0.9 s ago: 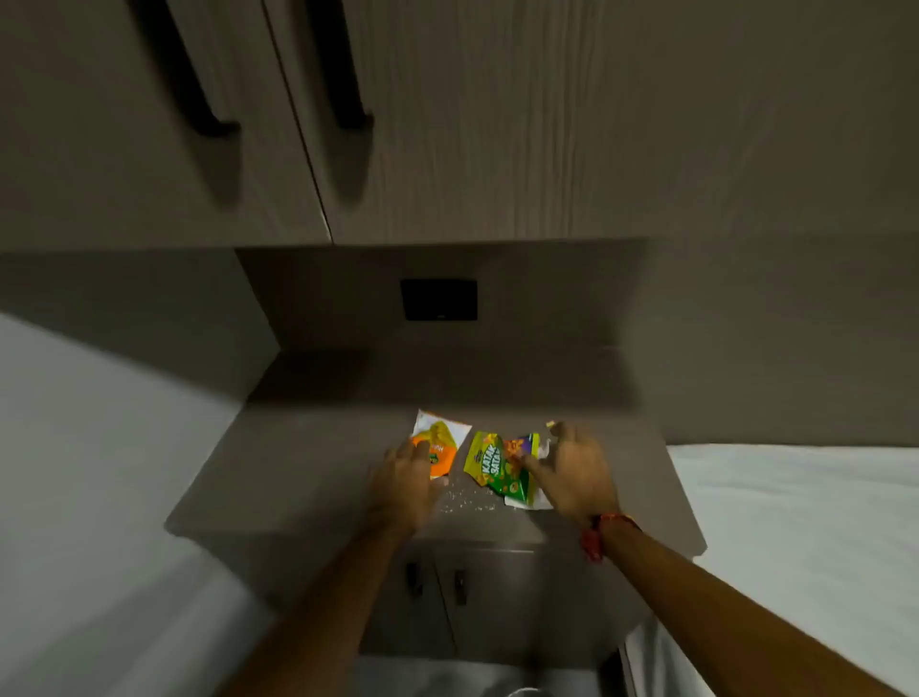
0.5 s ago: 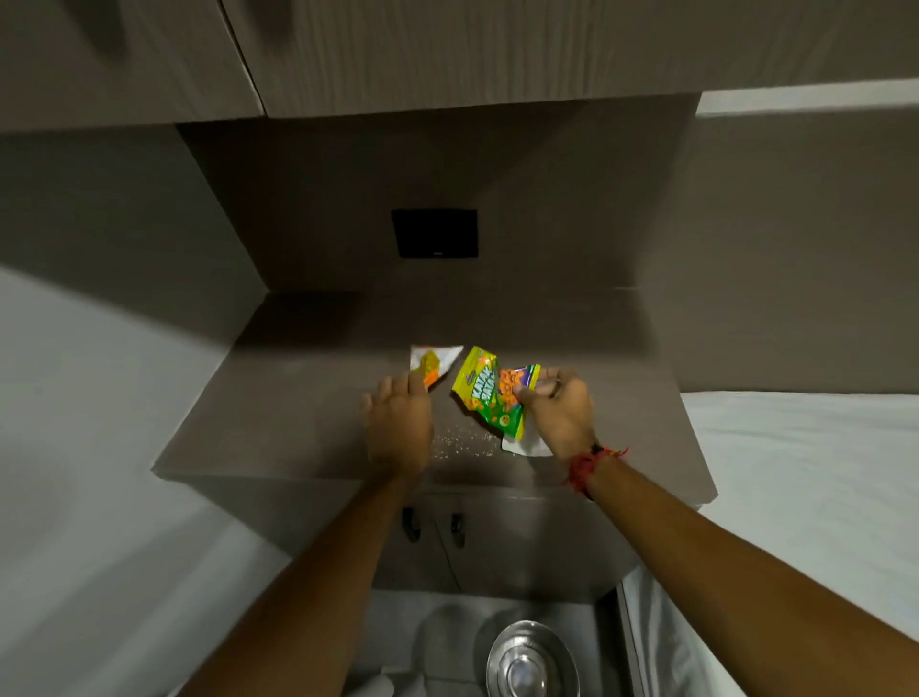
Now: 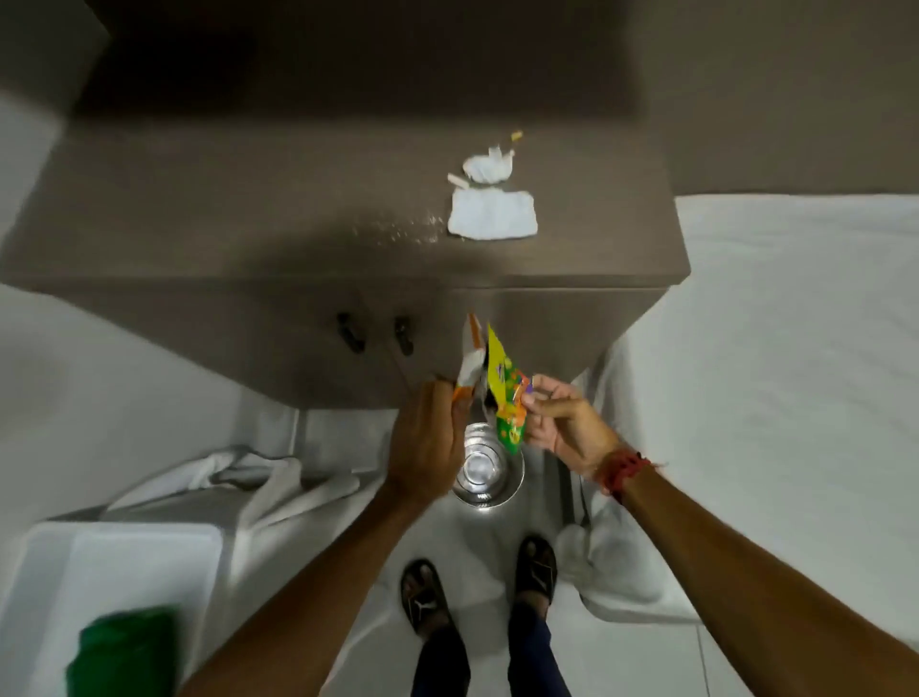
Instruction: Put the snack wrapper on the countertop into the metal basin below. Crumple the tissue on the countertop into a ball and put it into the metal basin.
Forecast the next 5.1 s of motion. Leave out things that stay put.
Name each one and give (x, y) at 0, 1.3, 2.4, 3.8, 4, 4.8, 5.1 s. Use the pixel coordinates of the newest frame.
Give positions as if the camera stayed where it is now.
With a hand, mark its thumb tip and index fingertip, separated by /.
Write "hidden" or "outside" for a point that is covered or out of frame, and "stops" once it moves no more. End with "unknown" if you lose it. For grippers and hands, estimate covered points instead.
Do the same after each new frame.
orange and white snack wrapper: (470, 359) (461, 465) stops
green and yellow snack wrapper: (507, 391) (490, 467) stops
flat white tissue: (492, 214) (483, 209) (477, 452) hidden hidden hidden hidden
crumpled white tissue: (488, 167) (490, 160) (526, 458) hidden hidden hidden hidden
small tan scrap: (515, 137) (515, 137) hidden (510, 147) (510, 202) hidden hidden
left hand: (459, 395)/(454, 408) (475, 165)/(468, 147) (461, 455)/(474, 450) (454, 177)/(465, 160) (459, 197)/(461, 197) (454, 481)/(453, 477) (409, 479)/(402, 458)
right hand: (518, 404)/(516, 393) (533, 171)/(509, 137) (524, 462)/(523, 458) (533, 147)/(517, 151) (518, 197)/(514, 196) (507, 484)/(505, 484) (442, 520)/(436, 497)

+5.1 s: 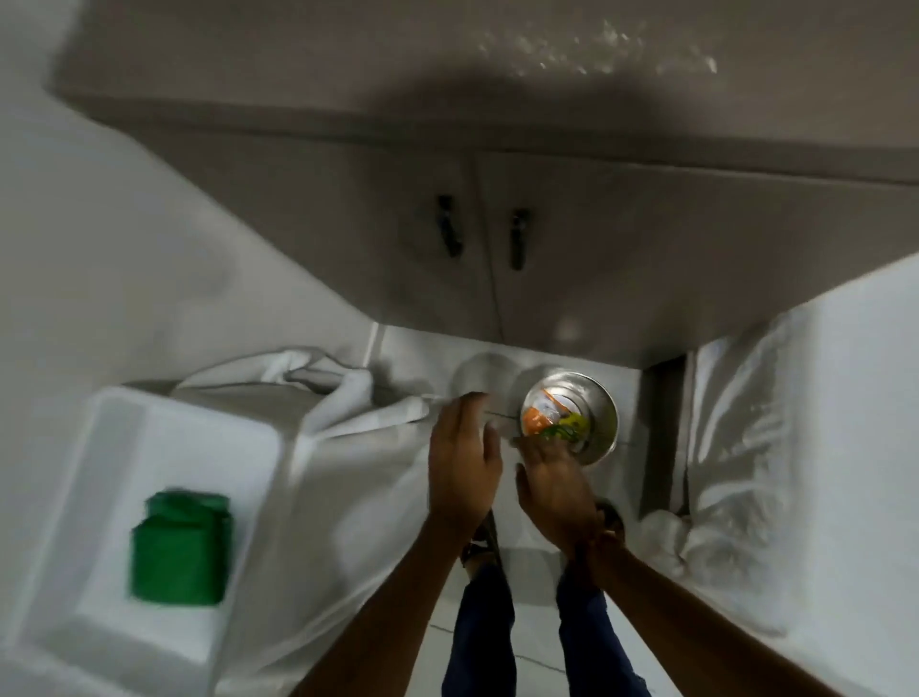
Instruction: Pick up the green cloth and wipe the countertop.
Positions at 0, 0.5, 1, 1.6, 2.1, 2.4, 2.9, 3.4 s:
green cloth: (182, 548) (131, 550) (71, 517) (525, 435) (512, 425) (542, 322) outside outside
round metal basin: (569, 418) (569, 418) (569, 418) (569, 418) (584, 421) (585, 410) (588, 375) (646, 343)
left hand: (492, 422)/(487, 395) (189, 539)/(141, 547) (99, 548)/(60, 507) (508, 451)/(517, 418) (502, 436)/(498, 416) (523, 335)/(506, 324) (329, 22)/outside (590, 7)/outside
right hand: (521, 475)/(517, 447) (228, 511)/(203, 459) (344, 493)/(334, 434) (554, 471)/(571, 427) (585, 493)/(587, 484) unknown

